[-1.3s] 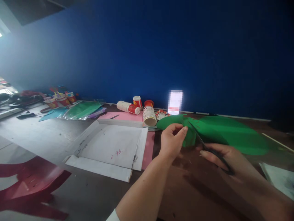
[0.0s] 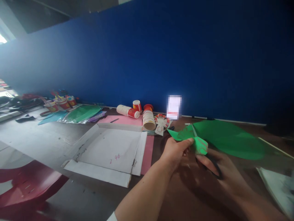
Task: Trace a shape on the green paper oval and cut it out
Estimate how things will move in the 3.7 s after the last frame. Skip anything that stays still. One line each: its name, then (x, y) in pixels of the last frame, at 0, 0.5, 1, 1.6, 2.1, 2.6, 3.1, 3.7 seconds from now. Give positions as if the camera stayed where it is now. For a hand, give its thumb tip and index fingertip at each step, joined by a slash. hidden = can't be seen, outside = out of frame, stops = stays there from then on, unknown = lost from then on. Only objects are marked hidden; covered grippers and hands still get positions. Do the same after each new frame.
right hand: (195, 155)/(190, 155) (194, 154)/(202, 170) (195, 153)/(195, 162) (195, 154)/(197, 162) (194, 155)/(194, 158) (197, 158)/(198, 160) (201, 162)/(196, 157) (197, 158)/(195, 156)

